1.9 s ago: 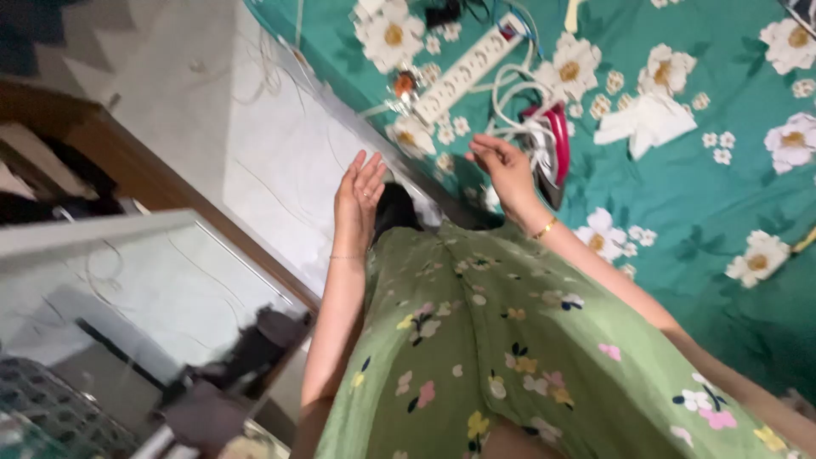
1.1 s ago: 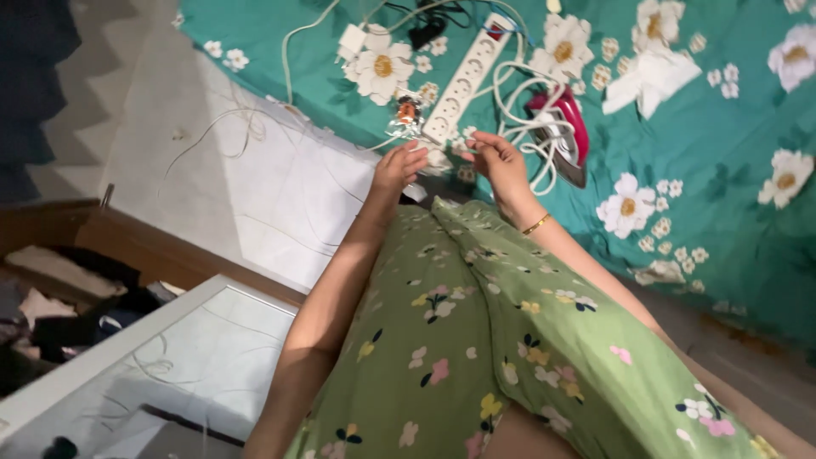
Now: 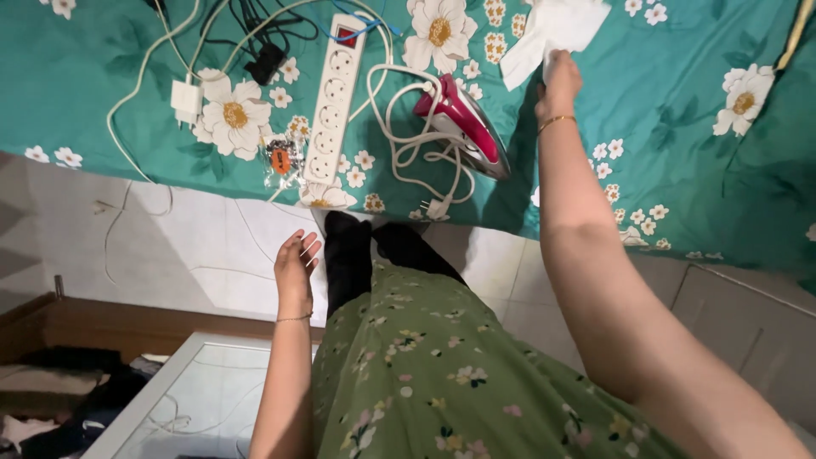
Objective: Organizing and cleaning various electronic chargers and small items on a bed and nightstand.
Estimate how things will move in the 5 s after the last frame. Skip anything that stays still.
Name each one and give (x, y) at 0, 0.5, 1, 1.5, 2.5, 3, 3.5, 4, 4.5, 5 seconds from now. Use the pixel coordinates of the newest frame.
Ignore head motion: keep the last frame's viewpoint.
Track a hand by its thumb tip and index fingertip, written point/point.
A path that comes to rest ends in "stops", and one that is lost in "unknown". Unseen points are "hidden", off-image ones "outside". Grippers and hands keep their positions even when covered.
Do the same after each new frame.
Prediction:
white cleaning cloth: (556, 33) (473, 60) (259, 84) (215, 115) (143, 129) (155, 174) (218, 173) (273, 183) (259, 164) (125, 147)
white charger with cable: (186, 99) (186, 99) (186, 99) (186, 99) (186, 99) (186, 99) (186, 99) (185, 106) (68, 82) (56, 184)
left hand: (296, 242)/(303, 232) (257, 174)/(269, 171) (201, 114)/(200, 103) (170, 145)/(138, 111) (148, 196)/(124, 178) (194, 263)/(156, 238) (232, 150)/(197, 129) (207, 113)/(161, 88) (95, 105)/(85, 62) (77, 186)/(57, 145)
right hand: (557, 53)/(554, 54) (506, 91)/(471, 47) (319, 116)/(288, 85) (313, 132)/(308, 117) (239, 152)/(216, 144) (220, 148)/(156, 157) (265, 159)/(231, 140) (326, 179)/(290, 157) (308, 159)/(277, 140) (201, 143)/(133, 128)

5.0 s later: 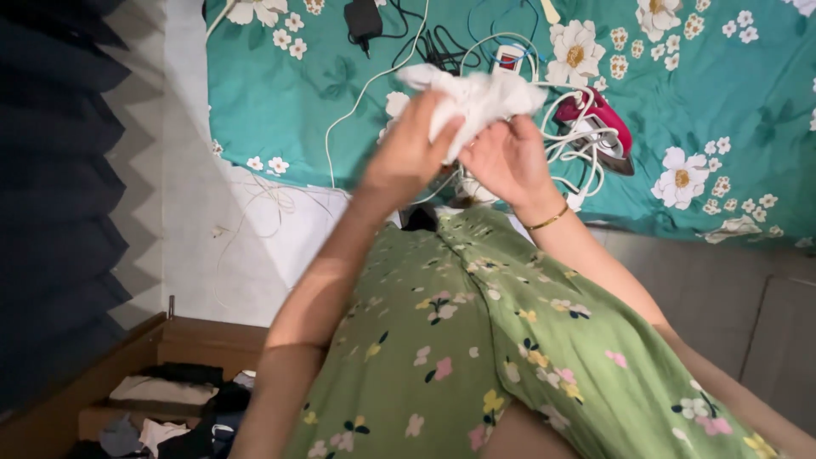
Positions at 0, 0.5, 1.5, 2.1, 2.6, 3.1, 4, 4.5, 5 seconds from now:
white cleaning cloth: (482, 98) (497, 87) (652, 25) (750, 15) (651, 16) (631, 18) (497, 106) (552, 66) (637, 73)
white charger with cable: (445, 121) (429, 163) (77, 194) (221, 156) (429, 102) (466, 115) (484, 162) (380, 163) (54, 189)
left hand: (456, 123)/(444, 97) (441, 157)/(434, 137) (66, 210)/(79, 176) unknown
right hand: (518, 98)/(471, 91) (511, 80)/(496, 66) (664, 14)/outside outside outside outside/(635, 12) (500, 112)/(476, 106) (563, 47)/(541, 39) (631, 52)/(623, 43)

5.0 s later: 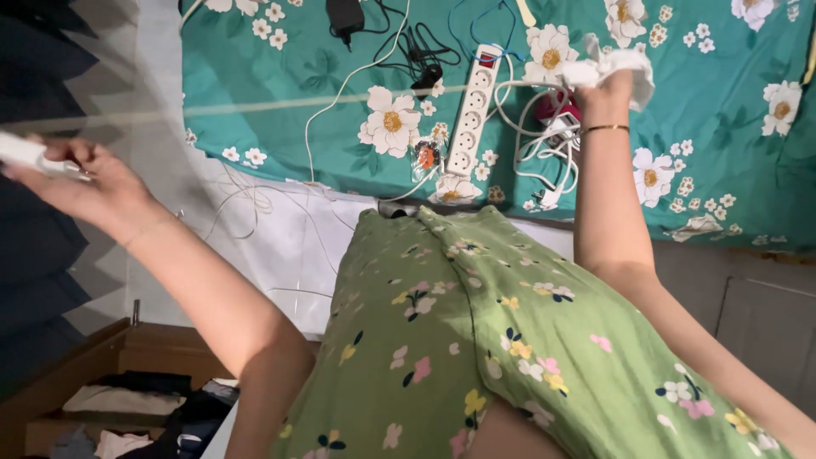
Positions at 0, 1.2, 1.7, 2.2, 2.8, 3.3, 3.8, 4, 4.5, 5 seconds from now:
white cleaning cloth: (612, 70) (498, 64) (404, 87) (553, 46) (674, 66) (723, 77) (793, 93) stops
white charger with cable: (23, 152) (381, 99) (378, 120) (156, 108) (287, 103) (582, 135) (650, 151) (664, 161) (682, 163) (687, 161)
left hand: (11, 170)/(28, 138) (369, 73)/(379, 67) (375, 87)/(390, 89) (130, 104)/(162, 104) (255, 88)/(271, 88) (591, 110)/(598, 125) (661, 118)/(646, 150) (671, 129)/(653, 159) (697, 132)/(678, 158) (699, 127)/(674, 158)
right hand: (607, 50)/(599, 41) (506, 53)/(488, 45) (431, 82)/(436, 93) (566, 26)/(555, 36) (704, 38)/(692, 54) unknown

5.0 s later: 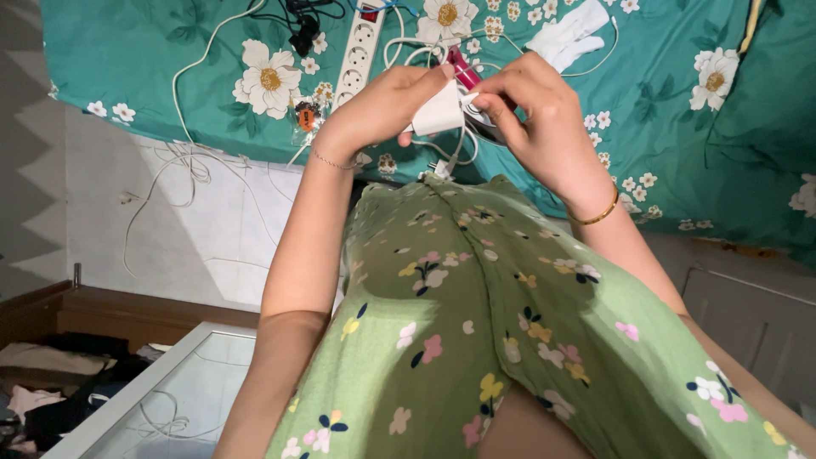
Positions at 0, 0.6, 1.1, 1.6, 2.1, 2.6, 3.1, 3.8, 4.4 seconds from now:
white charger with cable: (437, 111) (449, 124) (454, 123) (433, 107) (436, 110) (434, 104) (410, 50) (403, 6) (400, 10)
left hand: (447, 71)/(449, 111) (469, 76)/(450, 116) (482, 81)/(439, 118) (446, 55)/(432, 104) (456, 61)/(429, 110) (454, 53)/(431, 104) (385, 8)/(419, 23) outside outside
right hand: (478, 101)/(483, 93) (524, 64)/(517, 72) (510, 75)/(505, 79) (480, 98)/(483, 89) (471, 105)/(474, 96) (464, 98)/(466, 89) (479, 45)/(476, 33) (437, 117)/(439, 108) (445, 131)/(450, 128)

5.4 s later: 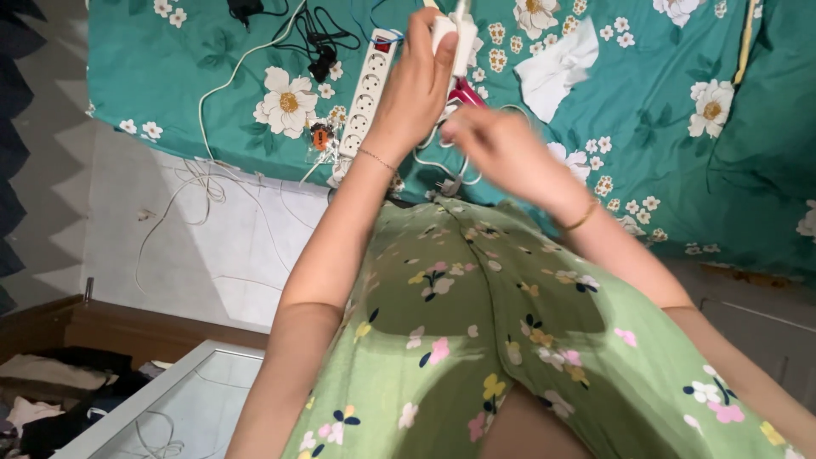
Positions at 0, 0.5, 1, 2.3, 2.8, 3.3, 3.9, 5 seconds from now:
white charger with cable: (459, 41) (481, 118) (484, 114) (327, 15) outside outside (274, 2) (247, 72)
left hand: (450, 38)/(439, 20) (477, 86)/(480, 92) (496, 103)/(478, 97) outside outside outside outside (254, 85)/(254, 61)
right hand: (452, 130)/(453, 130) (518, 59)/(504, 94) (533, 53)/(514, 85) outside (249, 30)/(260, 25) (256, 76)/(261, 77) (312, 32)/(309, 38) (268, 26)/(268, 18)

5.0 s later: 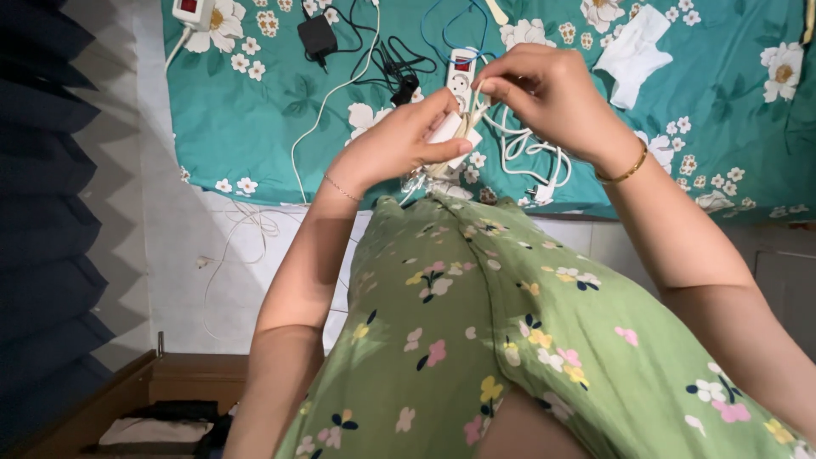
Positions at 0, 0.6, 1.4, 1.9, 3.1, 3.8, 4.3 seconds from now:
white charger with cable: (454, 136) (449, 142) (502, 136) (677, 244) outside outside outside
left hand: (470, 149)/(450, 123) (466, 155)/(450, 124) (514, 142)/(500, 121) (676, 229)/(668, 222) outside outside outside
right hand: (483, 91)/(481, 83) (475, 97)/(473, 100) (546, 147)/(545, 126) (684, 261)/(688, 231) outside outside outside

